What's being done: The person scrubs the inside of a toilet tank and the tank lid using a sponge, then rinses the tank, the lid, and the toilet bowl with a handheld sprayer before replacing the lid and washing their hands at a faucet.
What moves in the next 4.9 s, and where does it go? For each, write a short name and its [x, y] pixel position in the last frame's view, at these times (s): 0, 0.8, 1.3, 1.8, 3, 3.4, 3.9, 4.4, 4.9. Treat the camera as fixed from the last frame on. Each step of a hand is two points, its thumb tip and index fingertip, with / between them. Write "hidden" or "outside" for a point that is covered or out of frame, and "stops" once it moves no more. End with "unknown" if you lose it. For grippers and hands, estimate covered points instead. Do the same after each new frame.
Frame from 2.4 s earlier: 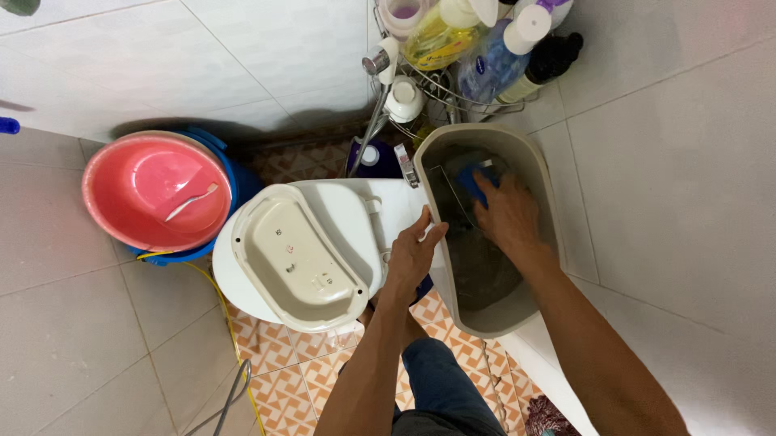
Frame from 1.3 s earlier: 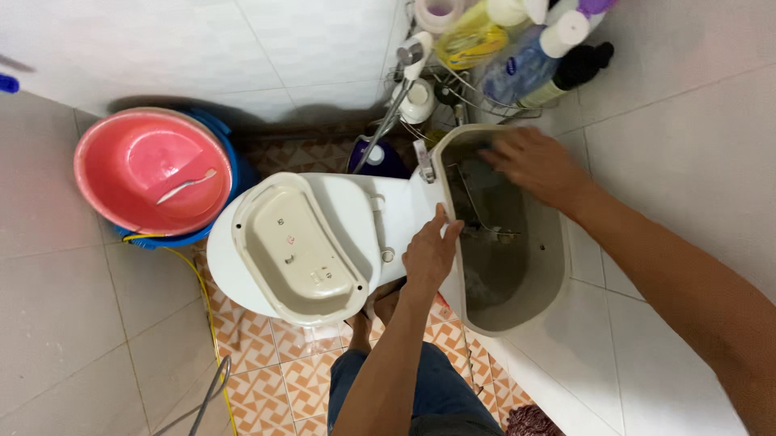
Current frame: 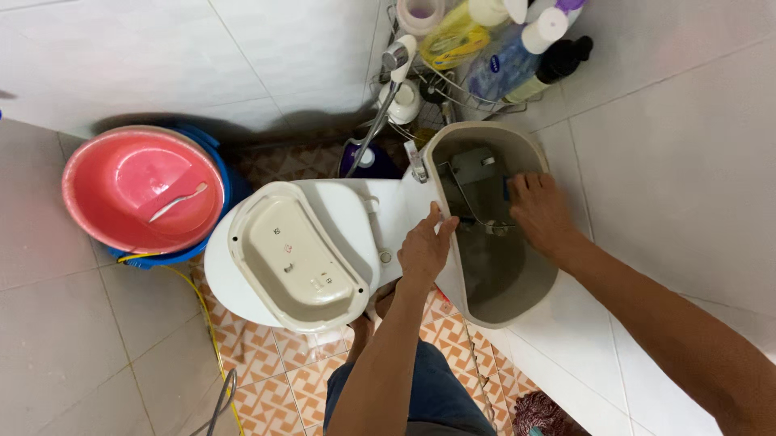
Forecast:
left hand: [455, 219]/[436, 206] [457, 218]/[439, 212] [461, 224]/[445, 213] [462, 230]/[442, 224] [475, 248]/[486, 231] [489, 193]/[474, 193] [479, 192]/[469, 189] [487, 265]/[476, 257] [484, 262]/[472, 258]
right hand: [532, 217]/[523, 194] [536, 223]/[527, 195] [482, 305]/[492, 304] [491, 285]/[492, 286] [450, 280]/[451, 283] [426, 221]/[426, 224] [443, 257]/[443, 261] [476, 252]/[479, 255] [440, 268]/[443, 273]

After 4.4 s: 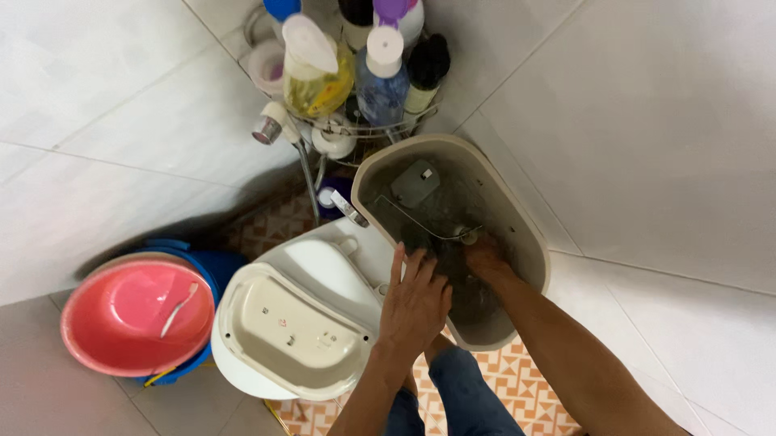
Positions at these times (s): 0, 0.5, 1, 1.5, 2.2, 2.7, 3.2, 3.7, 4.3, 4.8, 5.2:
blue scrub brush: hidden hidden hidden hidden [493, 257] [470, 271] [475, 266] [469, 268] [472, 269] [473, 270] [474, 248]
left hand: [450, 287]/[440, 280] [446, 286]/[436, 283] [441, 286]/[433, 283] [443, 287]/[435, 281] [454, 293]/[448, 271] [401, 172]/[396, 169] [400, 148]/[393, 152] [417, 156]/[407, 145] [463, 192]/[451, 195] [482, 190]/[474, 193] [440, 222]/[445, 207]
right hand: [463, 251]/[469, 252] [436, 278]/[443, 281] [448, 253]/[455, 256] [428, 261]/[432, 268] [493, 273]/[500, 249] [470, 282]/[479, 268] [472, 276]/[486, 269] [467, 274]/[479, 270] [468, 274]/[480, 273] [468, 274]/[481, 270] [488, 284]/[489, 269]

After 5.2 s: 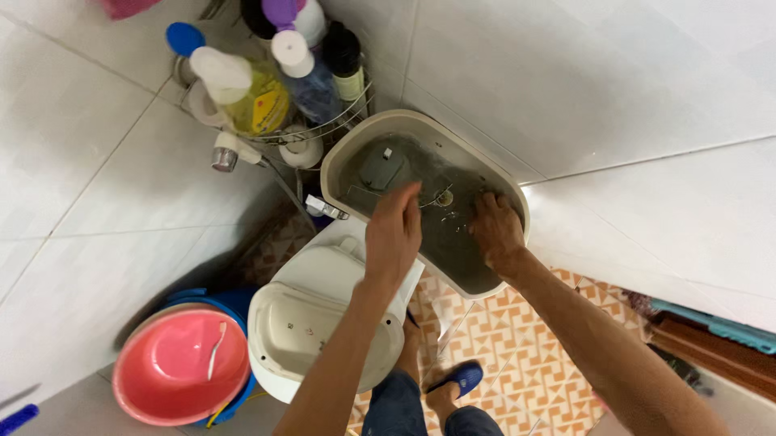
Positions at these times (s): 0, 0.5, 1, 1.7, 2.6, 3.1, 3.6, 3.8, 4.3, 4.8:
blue scrub brush: [458, 219] [454, 194] [449, 170] [437, 247] [431, 292] [376, 357] [360, 354] [313, 331] [334, 324] [355, 324]
left hand: [414, 204]/[415, 189] [444, 272]/[392, 236] [450, 281]/[397, 236] [457, 303]/[442, 281] [448, 338]/[430, 325] [392, 375]/[356, 394] [382, 374]/[339, 392] [379, 371]/[339, 390] [360, 382]/[333, 402] [360, 377]/[333, 395]
right hand: [486, 250]/[483, 236] [480, 205]/[471, 199] [474, 173]/[462, 168] [448, 261]/[442, 230] [461, 314]/[440, 299] [390, 368]/[368, 355] [375, 352]/[354, 363] [326, 332]/[307, 339] [337, 333]/[320, 316] [359, 335]/[341, 318]

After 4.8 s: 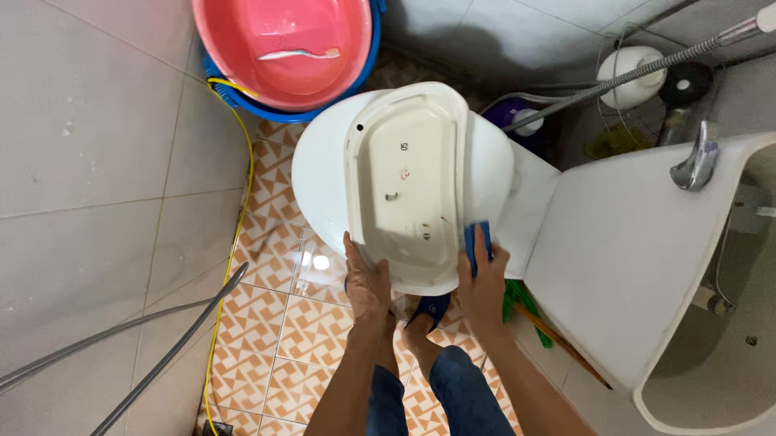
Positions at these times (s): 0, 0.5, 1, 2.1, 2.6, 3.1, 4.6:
blue scrub brush: [478, 245] [476, 219] [364, 102] [348, 198] [357, 176] [367, 214] [398, 232]
white ceramic toilet tank lid: [407, 188] [409, 185] [429, 183] [426, 177] [437, 176] [443, 165] [434, 189]
left hand: [385, 264]/[344, 237] [381, 260]/[343, 230] [382, 262]/[344, 228] [374, 258]/[334, 228] [386, 261]/[349, 245] [349, 278]/[375, 259] [390, 264]/[366, 248]
right hand: [462, 253]/[478, 223] [460, 224]/[476, 194] [366, 127]/[346, 94] [359, 207]/[345, 184] [367, 207]/[340, 185] [381, 246]/[358, 226] [405, 252]/[387, 230]

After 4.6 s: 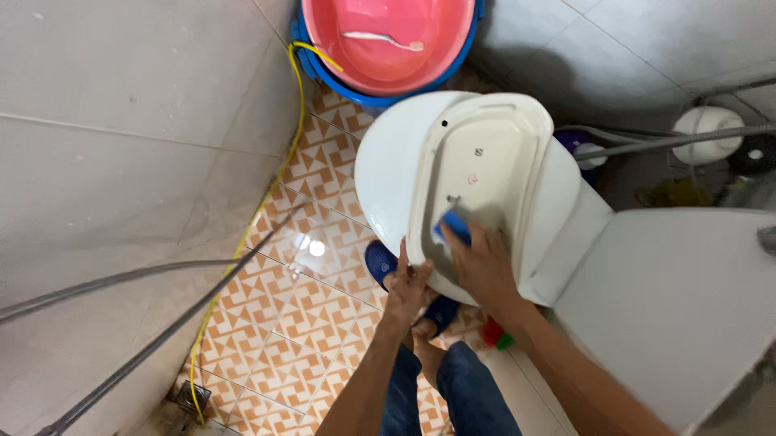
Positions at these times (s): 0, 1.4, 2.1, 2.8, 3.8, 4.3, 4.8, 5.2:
blue scrub brush: [453, 229] [477, 150] [468, 274] [544, 338] [570, 340] [600, 262] [592, 300] [594, 304]
white ceramic toilet tank lid: [480, 196] [494, 191] [480, 201] [484, 208] [605, 187] [578, 221] [559, 248] [541, 237]
left hand: [431, 261]/[404, 240] [427, 222]/[419, 213] [431, 229]/[407, 214] [431, 240]/[409, 226] [511, 243]/[510, 195] [503, 268]/[520, 218] [494, 285]/[446, 244] [449, 256]/[436, 257]
right hand: [455, 250]/[444, 225] [480, 186]/[467, 159] [476, 295]/[461, 263] [537, 349]/[553, 317] [577, 344]/[570, 321] [613, 259]/[598, 248] [606, 293]/[587, 283] [614, 301]/[589, 281]

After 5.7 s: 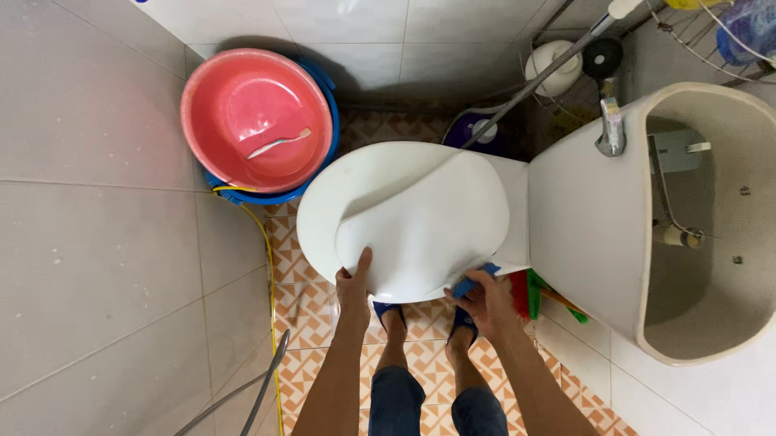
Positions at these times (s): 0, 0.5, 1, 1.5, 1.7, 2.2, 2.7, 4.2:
blue scrub brush: [474, 281] [489, 170] [422, 172] [329, 217] [424, 160] [479, 283] [484, 279] [597, 238]
left hand: [367, 254]/[353, 264] [369, 264]/[344, 262] [360, 273]/[338, 269] [362, 276]/[344, 271] [359, 273]/[343, 272] [364, 276]/[344, 275] [383, 289]/[362, 279] [534, 212]/[513, 187]
right hand: [470, 271]/[468, 272] [474, 182]/[497, 156] [419, 184]/[420, 162] [336, 224]/[335, 211] [414, 154]/[421, 143] [489, 267]/[478, 277] [491, 263]/[480, 269] [634, 65]/[635, 57]

